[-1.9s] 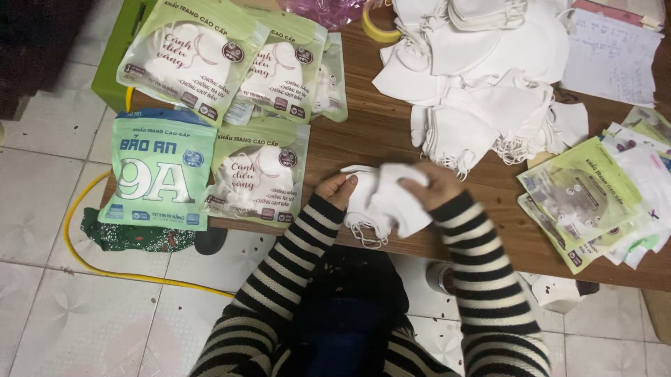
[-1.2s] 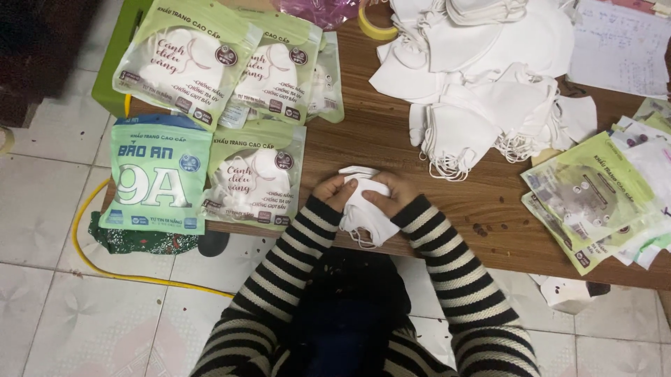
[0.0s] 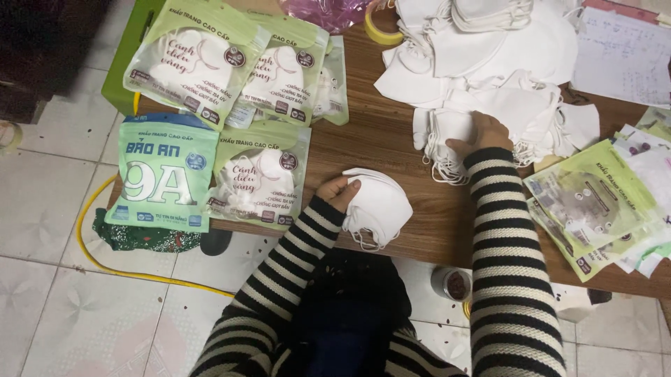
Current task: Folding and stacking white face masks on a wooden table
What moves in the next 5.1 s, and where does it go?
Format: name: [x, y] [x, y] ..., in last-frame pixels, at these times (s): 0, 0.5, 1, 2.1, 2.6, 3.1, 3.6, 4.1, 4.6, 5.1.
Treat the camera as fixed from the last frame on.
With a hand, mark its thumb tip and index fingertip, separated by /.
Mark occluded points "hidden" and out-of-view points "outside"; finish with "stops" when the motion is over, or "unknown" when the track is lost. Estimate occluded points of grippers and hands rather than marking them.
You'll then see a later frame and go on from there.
white face mask: [457, 130] [457, 130] [457, 130] [451, 128] [450, 128] [451, 126] [405, 196] [369, 205] hidden hidden
right hand: [451, 142]/[474, 115] [448, 141]/[472, 117] [448, 142]/[472, 118] [446, 141]/[470, 119] [445, 142]/[468, 120] [452, 138]/[464, 127] [410, 181]/[414, 175] [372, 188]/[377, 186] [454, 142]/[472, 113] [452, 145]/[467, 131]

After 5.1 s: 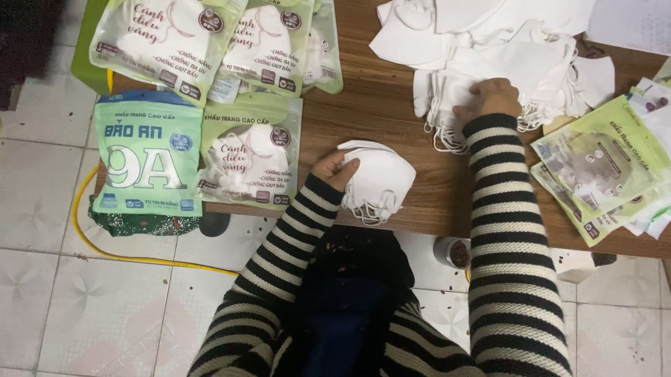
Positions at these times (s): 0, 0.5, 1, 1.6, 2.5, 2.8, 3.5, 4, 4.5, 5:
stack of white face masks: [377, 178] [372, 181] [386, 186] [381, 183] [380, 180] [393, 185] stops
white face mask: [457, 94] [422, 168] [395, 187] hidden hidden hidden hidden hidden hidden hidden
white face mask: hidden [473, 101] [473, 101] [461, 103] [400, 179] [400, 187] hidden hidden hidden hidden
left hand: [359, 157]/[361, 151] [354, 163]/[363, 155] [361, 160]/[365, 152] [361, 164]/[366, 156] [372, 163]/[373, 156] [378, 158]/[379, 162] stops
right hand: [459, 111]/[475, 94] [418, 159]/[429, 136] [402, 153]/[409, 130] [460, 117]/[483, 88] [411, 172]/[413, 172] [429, 170]/[432, 170] [461, 227]/[466, 197] [478, 204]/[481, 201] [465, 238]/[467, 208] [466, 238]/[461, 227]

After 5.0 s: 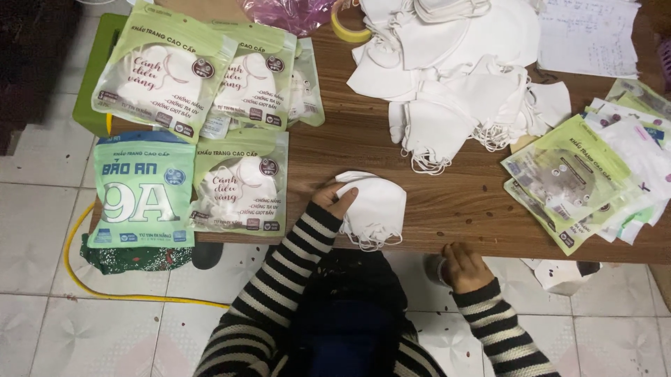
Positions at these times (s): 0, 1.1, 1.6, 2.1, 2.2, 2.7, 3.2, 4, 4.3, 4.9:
stack of white face masks: [373, 208] [370, 207] [370, 205] [364, 183] [362, 182] [356, 186] [333, 110] [336, 139] [366, 178] [369, 184]
white face mask: [437, 129] [437, 129] [437, 129] [427, 124] [425, 130] [378, 220] [368, 134] [351, 136] [379, 170] [378, 176]
left hand: [359, 184]/[360, 185] [351, 182]/[356, 184] [346, 186]/[346, 188] [334, 165]/[339, 157] [329, 165]/[336, 153] [333, 188]/[343, 184] [324, 129]/[330, 127] [306, 141]/[309, 126] [344, 167]/[346, 161] [348, 172]/[350, 169]

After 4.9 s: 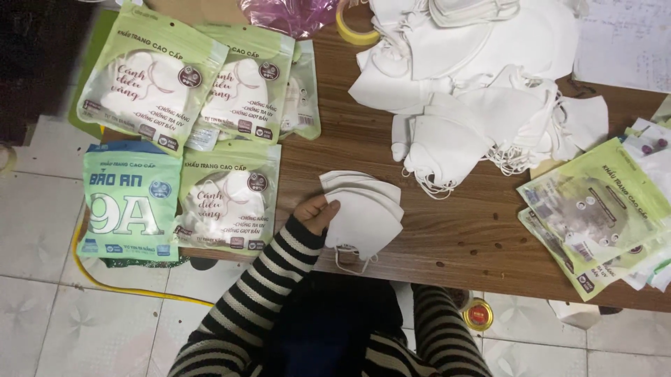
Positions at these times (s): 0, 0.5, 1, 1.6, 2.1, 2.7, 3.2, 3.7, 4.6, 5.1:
stack of white face masks: [364, 213] [358, 209] [354, 208] [344, 205] [347, 209] [352, 207] [346, 208] [350, 211] stops
white face mask: hidden hidden hidden hidden [436, 146] [430, 157] [380, 196] [353, 217] [355, 216] hidden
left hand: [340, 198]/[344, 194] [330, 197]/[341, 190] [316, 186]/[325, 175] [306, 187]/[321, 181] [328, 192]/[335, 185] [326, 192]/[336, 183] [328, 192]/[337, 183] [326, 190]/[337, 184] [330, 194]/[337, 187] [331, 193]/[337, 185]
right hand: [366, 261]/[364, 262] [416, 308]/[411, 305] [435, 225]/[441, 215] [367, 215]/[384, 187] [436, 165]/[464, 135] [440, 167]/[446, 147] [389, 200]/[403, 179] [365, 216]/[375, 189] [422, 176]/[455, 146] [422, 175]/[455, 139]

